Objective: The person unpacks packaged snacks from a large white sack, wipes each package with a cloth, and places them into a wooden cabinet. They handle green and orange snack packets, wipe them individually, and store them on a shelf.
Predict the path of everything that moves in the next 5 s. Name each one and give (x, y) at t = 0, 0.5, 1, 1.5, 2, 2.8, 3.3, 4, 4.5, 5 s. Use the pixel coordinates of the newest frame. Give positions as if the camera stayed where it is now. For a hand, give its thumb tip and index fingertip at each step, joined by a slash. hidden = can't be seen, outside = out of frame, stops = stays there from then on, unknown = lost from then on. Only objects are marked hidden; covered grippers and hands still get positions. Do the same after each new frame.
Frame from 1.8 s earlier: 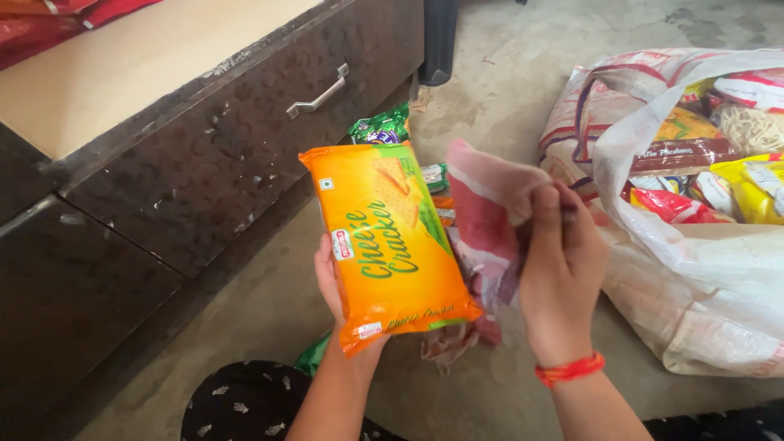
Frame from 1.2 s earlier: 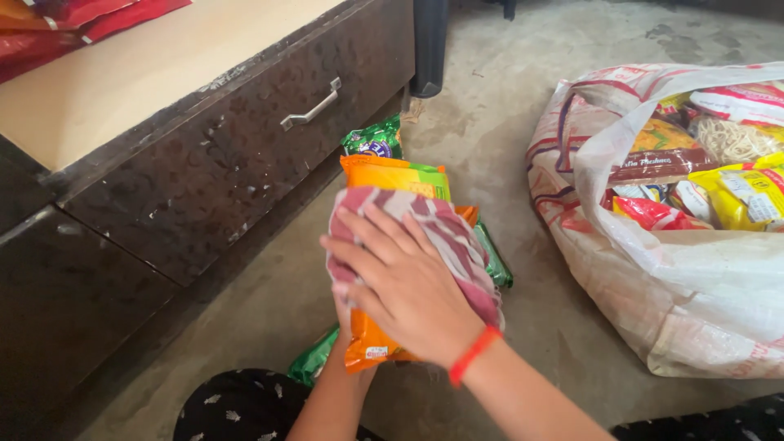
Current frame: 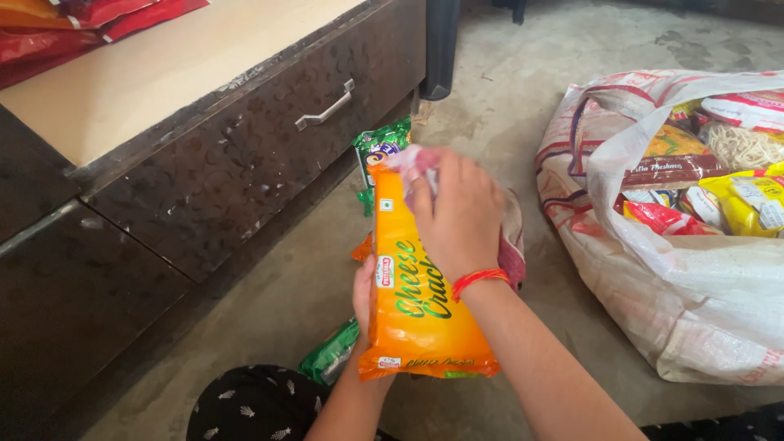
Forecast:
orange Cheese Cracker packet: (426, 272) (383, 260) (388, 253) (383, 267) (380, 270) (370, 264) (375, 261) (417, 225) (388, 252) (398, 256)
red and white striped cloth: (466, 206) (435, 233) (421, 259) (411, 251) (412, 246) (427, 286) (429, 276) (464, 314) (485, 309) (459, 278)
left hand: (372, 254)/(408, 237) (330, 254)/(362, 232) (359, 247)/(369, 214) (321, 256)/(340, 197) (326, 255)/(370, 221) (323, 256)/(359, 233) (319, 244)/(369, 214) (373, 247)/(395, 231) (334, 248)/(350, 224) (330, 252)/(389, 229)
right hand: (412, 180)/(426, 158) (405, 240)/(406, 190) (339, 311)/(317, 269) (335, 292)/(337, 218) (325, 271)/(327, 207) (369, 340)/(360, 276) (398, 336)/(401, 262) (456, 243)/(453, 231) (515, 246)/(512, 264) (402, 279)/(427, 223)

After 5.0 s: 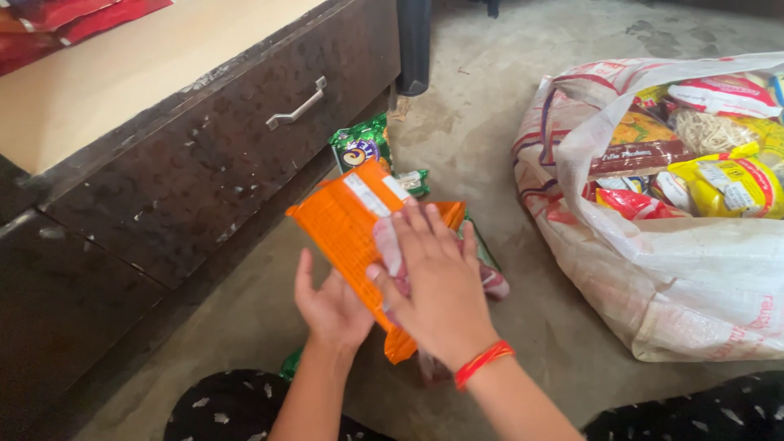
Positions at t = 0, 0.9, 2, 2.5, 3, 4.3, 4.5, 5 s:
orange Cheese Cracker packet: (374, 251) (358, 258) (373, 268) (363, 269) (382, 279) (381, 285) (374, 280) (347, 271)
red and white striped cloth: (431, 269) (406, 289) (482, 242) (399, 265) (418, 237) (405, 231) (417, 241) (414, 268)
left hand: (304, 251)/(364, 225) (303, 257)/(353, 239) (309, 245)/(357, 220) (319, 245)/(356, 224) (328, 251)/(369, 225) (326, 247)/(366, 214) (320, 248)/(359, 220) (291, 251)/(331, 219)
right hand: (374, 274)/(398, 216) (338, 325)/(332, 262) (496, 168)/(491, 160) (333, 307)/(332, 250) (372, 235)/(392, 184) (356, 204)/(349, 186) (385, 202)/(381, 178) (386, 269)/(377, 230)

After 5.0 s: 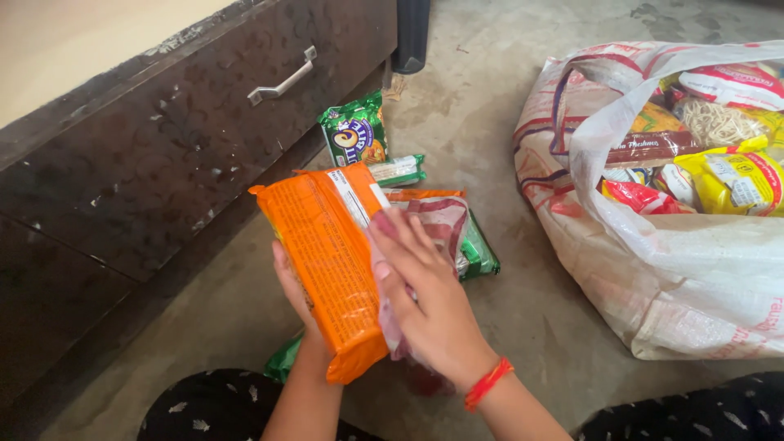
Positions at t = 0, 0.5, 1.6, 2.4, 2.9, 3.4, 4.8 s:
orange Cheese Cracker packet: (337, 267) (345, 274) (385, 220) (315, 220) (314, 238) (307, 233) (311, 251)
red and white striped cloth: (416, 269) (373, 253) (449, 295) (362, 300) (354, 290) (366, 305) (382, 346)
left hand: (274, 244)/(320, 209) (299, 252)/(312, 204) (314, 216)/(316, 198) (296, 235)/(329, 211) (285, 239)/(322, 199) (271, 244)/(316, 209) (245, 251)/(279, 212)
right hand: (384, 271)/(375, 226) (301, 299)/(267, 249) (410, 230)/(427, 203) (333, 283)/(324, 220) (294, 220)/(298, 183) (350, 215)/(374, 232) (407, 294)/(402, 288)

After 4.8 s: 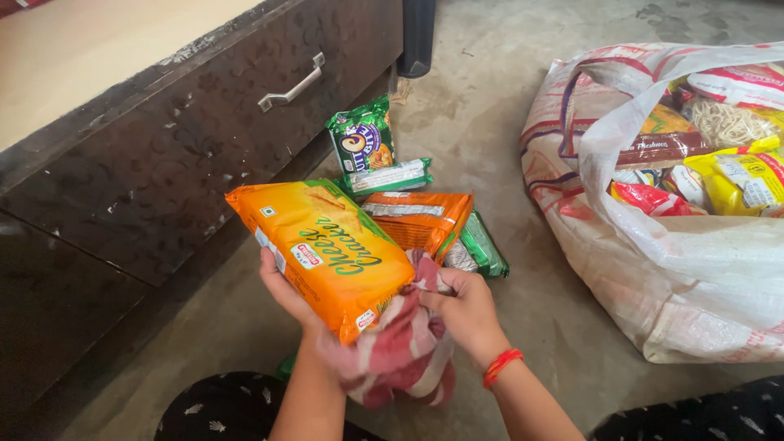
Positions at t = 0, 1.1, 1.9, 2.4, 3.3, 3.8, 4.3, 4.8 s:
orange Cheese Cracker packet: (325, 251) (322, 228) (262, 136) (147, 2) (15, 75) (6, 76) (6, 74) (15, 77)
red and white striped cloth: (394, 345) (409, 364) stops
left hand: (262, 251)/(294, 213) (244, 219)/(287, 175) (148, 137)/(195, 104) (153, 95)/(80, 67) (208, 105)/(168, 76) (218, 109)/(159, 72) (215, 104)/(158, 71) (207, 106)/(165, 79)
right hand: (419, 294)/(414, 289) (364, 286)/(351, 197) (309, 192)/(277, 108) (200, 42)/outside (78, 81)/(53, 54) (75, 87)/(76, 89) (69, 131)/(48, 80) (74, 124)/(64, 45)

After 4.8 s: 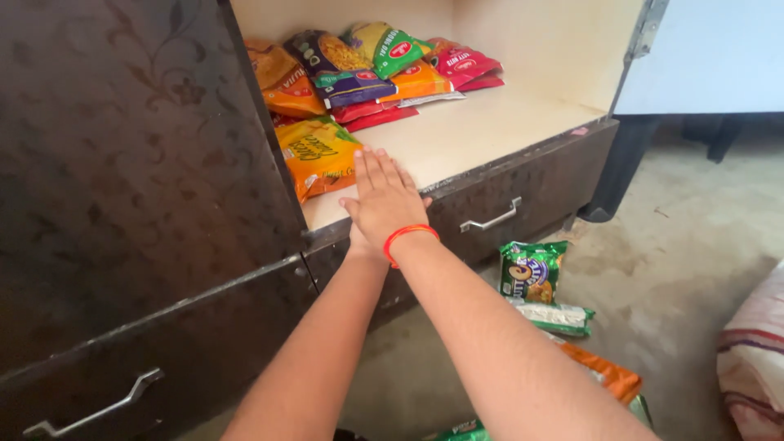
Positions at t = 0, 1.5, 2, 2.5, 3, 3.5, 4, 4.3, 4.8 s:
orange Cheese Cracker packet: (598, 372) (598, 372) (598, 372) (568, 400) (589, 397) outside outside outside outside
left hand: (422, 202)/(400, 175) outside/(522, 397) (514, 434)/(489, 377) (532, 433)/(532, 368) (546, 414)/(539, 366) (559, 395)/(551, 369) (483, 404)/(514, 385) (473, 416)/(503, 389) (469, 412)/(498, 386)
right hand: (344, 202)/(361, 151) outside outside outside outside outside outside outside outside

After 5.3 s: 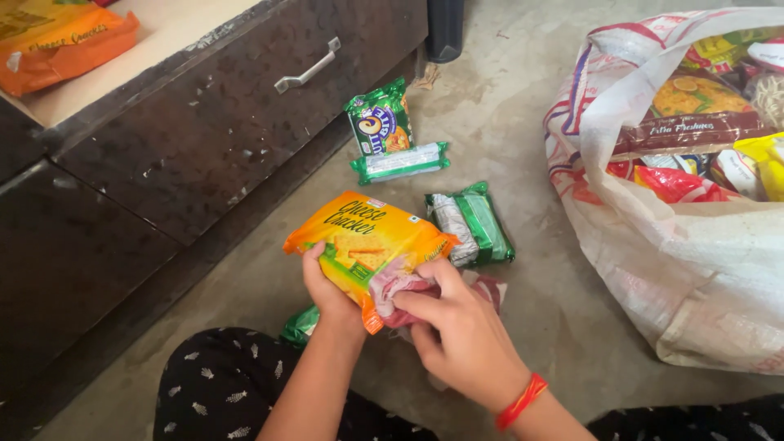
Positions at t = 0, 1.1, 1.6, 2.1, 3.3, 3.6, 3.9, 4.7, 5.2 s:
orange Cheese Cracker packet: (370, 249) (389, 248) (383, 247) (384, 244) (380, 247) (380, 247) (386, 242) (400, 248) (396, 248)
red and white striped cloth: (429, 300) (456, 305) (457, 306) (416, 314) (513, 254) (527, 272) (527, 265) (454, 309) (449, 322)
left hand: (322, 243)/(346, 219) (328, 233)/(375, 209) (316, 232)/(373, 206) (316, 233)/(357, 209) (310, 228)/(369, 203) (315, 225)/(373, 201) (320, 222)/(381, 201) (342, 227)/(401, 214) (338, 226)/(387, 216)
right hand: (416, 328)/(396, 306) (473, 297)/(443, 257) (479, 300)/(454, 253) (396, 353)/(387, 324) (545, 226)/(555, 185) (591, 249)/(566, 244) (548, 261)/(549, 232) (442, 310)/(457, 282) (391, 356)/(397, 353)

